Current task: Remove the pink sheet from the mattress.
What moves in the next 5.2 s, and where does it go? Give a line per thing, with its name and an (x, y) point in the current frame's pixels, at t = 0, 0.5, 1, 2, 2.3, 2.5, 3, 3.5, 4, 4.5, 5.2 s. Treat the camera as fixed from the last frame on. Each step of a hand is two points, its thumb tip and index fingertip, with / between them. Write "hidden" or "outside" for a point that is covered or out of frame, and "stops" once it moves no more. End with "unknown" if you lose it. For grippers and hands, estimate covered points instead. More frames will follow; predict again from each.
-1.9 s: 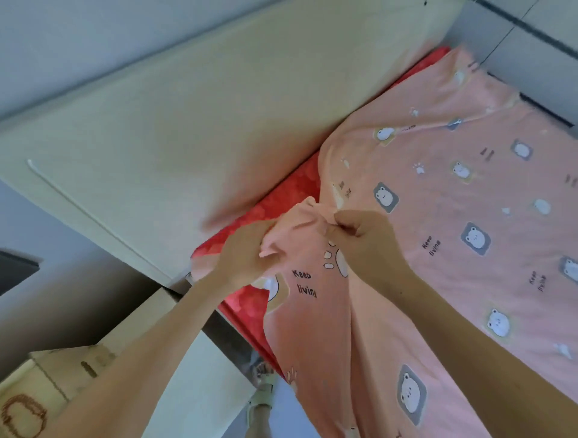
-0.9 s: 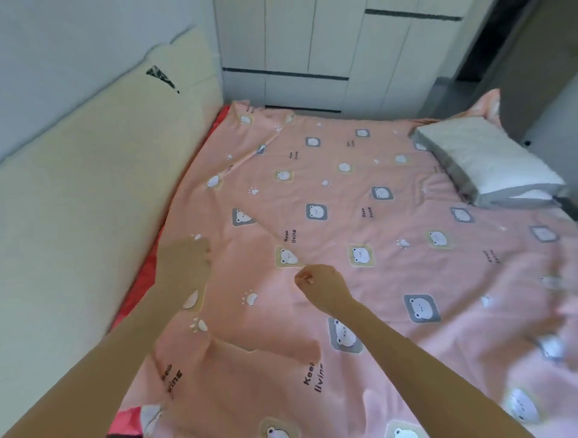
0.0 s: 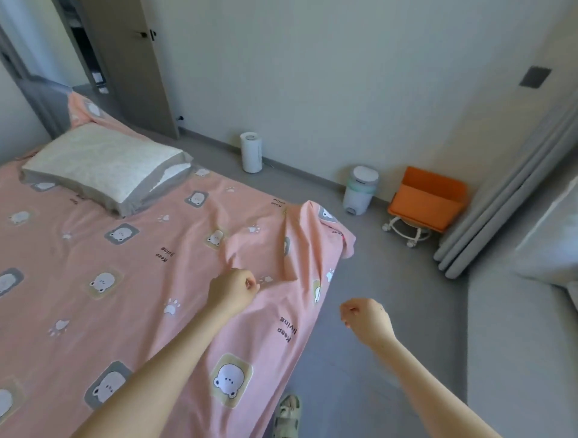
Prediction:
pink bear-print bed sheet: (154, 284) (154, 284) (154, 284) (288, 178) (284, 141) (272, 141) (271, 123) (256, 101) (207, 111) (165, 108) outside
left hand: (255, 281)/(253, 285) (319, 231)/(318, 235) (352, 248)/(341, 241) (315, 204)/(318, 204) (325, 156)/(323, 149) (320, 142)/(317, 140) (295, 132)/(298, 129) (255, 133)/(256, 137) (175, 100)/(175, 102) (137, 105)/(139, 107) (114, 130)/(109, 136)
right hand: (351, 316)/(353, 322) (378, 255)/(373, 250) (369, 224)/(369, 228) (368, 170)/(366, 170) (333, 159)/(329, 158) (329, 148)/(322, 149) (312, 109)/(316, 116) (288, 87)/(289, 94) (234, 93)/(242, 93) (193, 94)/(198, 85) (132, 100)/(131, 104)

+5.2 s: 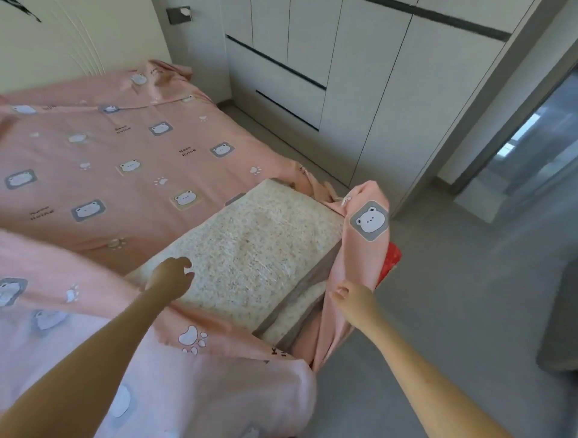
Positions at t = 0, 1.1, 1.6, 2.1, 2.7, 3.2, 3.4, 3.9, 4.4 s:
white floral pillow with grey trim: (244, 253) (266, 257) (251, 231) (250, 231) (196, 165) (10, 436) outside outside outside
left hand: (192, 270)/(188, 262) (230, 215)/(210, 218) (217, 199)/(198, 197) (209, 180)/(201, 187) (93, 97)/(89, 127) outside unknown
right hand: (331, 291)/(332, 288) (287, 188)/(296, 184) (272, 173)/(286, 166) (270, 181)/(280, 174) (219, 82)/(227, 60) outside outside outside (141, 347)/(146, 340)

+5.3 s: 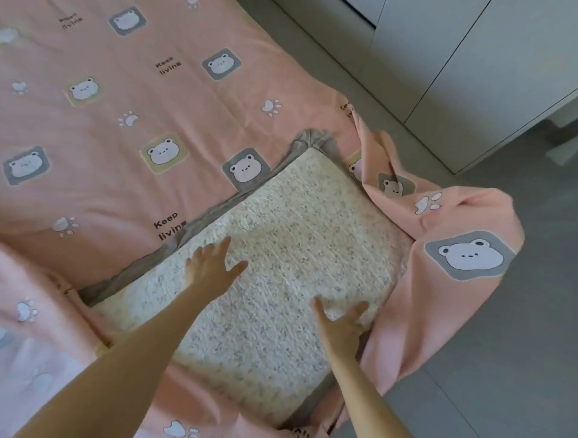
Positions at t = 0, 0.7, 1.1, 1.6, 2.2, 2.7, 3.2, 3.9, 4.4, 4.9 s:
pink bear-print bed sheet: (144, 172) (144, 172) (144, 172) (144, 172) (144, 172) (144, 172) (144, 172) (424, 203) (389, 224) (208, 235)
white floral pillow with grey trim: (271, 280) (260, 260) (4, 38) hidden hidden hidden hidden hidden hidden hidden
left hand: (246, 259)/(226, 234) (227, 215)/(200, 201) outside unknown
right hand: (314, 295)/(367, 301) (296, 259)/(344, 253) (43, 0)/outside unknown

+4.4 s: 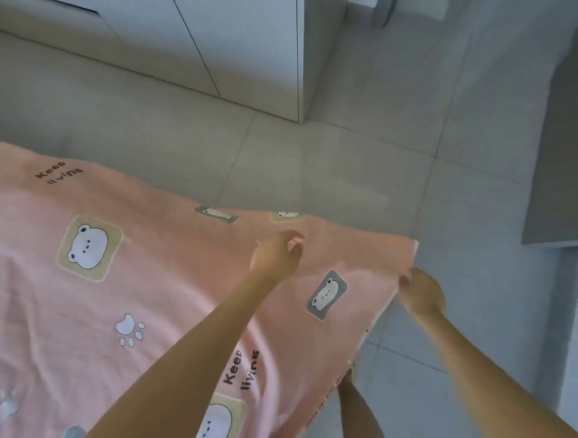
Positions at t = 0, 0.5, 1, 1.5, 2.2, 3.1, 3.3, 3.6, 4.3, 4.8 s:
pink bear-print bed sheet: (163, 289) (75, 353) (75, 353) outside outside (121, 382) (117, 382) (97, 373) (176, 307) (182, 283)
left hand: (296, 242)/(301, 235) (183, 290)/(191, 280) outside outside outside (122, 390)/(128, 364) (91, 391)/(103, 373) (36, 383)/(48, 380) (117, 176)/(124, 175) (141, 210)/(143, 208)
right hand: (403, 274)/(408, 276) (279, 276)/(280, 275) outside outside outside (274, 381)/(258, 384) (265, 413)/(273, 413) (298, 396)/(305, 409) (376, 262)/(372, 272) (280, 236)/(277, 245)

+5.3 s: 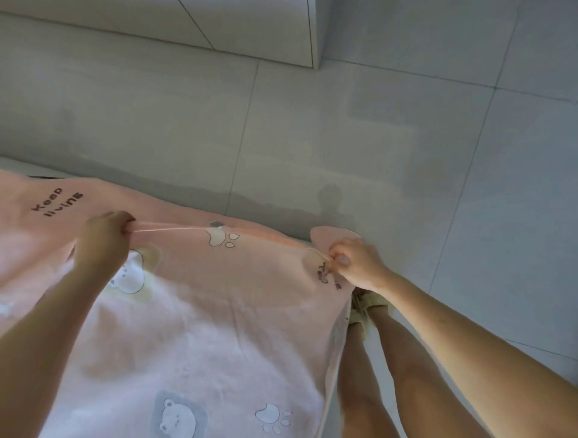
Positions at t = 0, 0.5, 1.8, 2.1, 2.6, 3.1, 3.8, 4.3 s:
pink bear-print bed sheet: (181, 316) (195, 292) outside outside (202, 273) (190, 205) (115, 346) (115, 346)
left hand: (116, 232)/(127, 227) (105, 150)/(117, 147) (43, 153)/(70, 149) (179, 217)/(189, 206) (197, 219)/(196, 220) (179, 132)/(184, 140) (158, 154)/(149, 135) outside
right hand: (326, 259)/(331, 264) (374, 191)/(374, 197) (285, 49)/(277, 79) (311, 173)/(311, 174) (325, 227)/(335, 227) (360, 168)/(373, 165) (300, 129)/(292, 133) outside

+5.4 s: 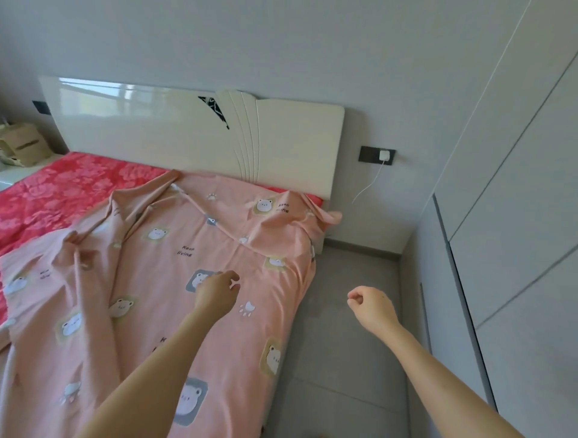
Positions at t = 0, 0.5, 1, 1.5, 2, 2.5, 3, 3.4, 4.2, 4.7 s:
pink bear-print bed sheet: (154, 289) (154, 289) (154, 289) (292, 199) (289, 203) (175, 362) (175, 362) (175, 362) (175, 362) (131, 287)
left hand: (236, 281)/(237, 275) (274, 192)/(277, 193) (272, 188)/(276, 187) (270, 178)/(271, 178) (283, 176)/(283, 175) (267, 185)/(264, 182) (209, 212)/(203, 212) (149, 250)/(139, 253) (42, 301)/(26, 311) (28, 332)/(13, 346)
right hand: (351, 298)/(347, 295) (359, 221)/(359, 216) (333, 220)/(335, 212) (351, 205)/(350, 204) (352, 201)/(356, 208) (305, 192)/(302, 190) (249, 190)/(242, 189) (197, 225)/(187, 219) (163, 256)/(147, 249) (163, 257)/(147, 249)

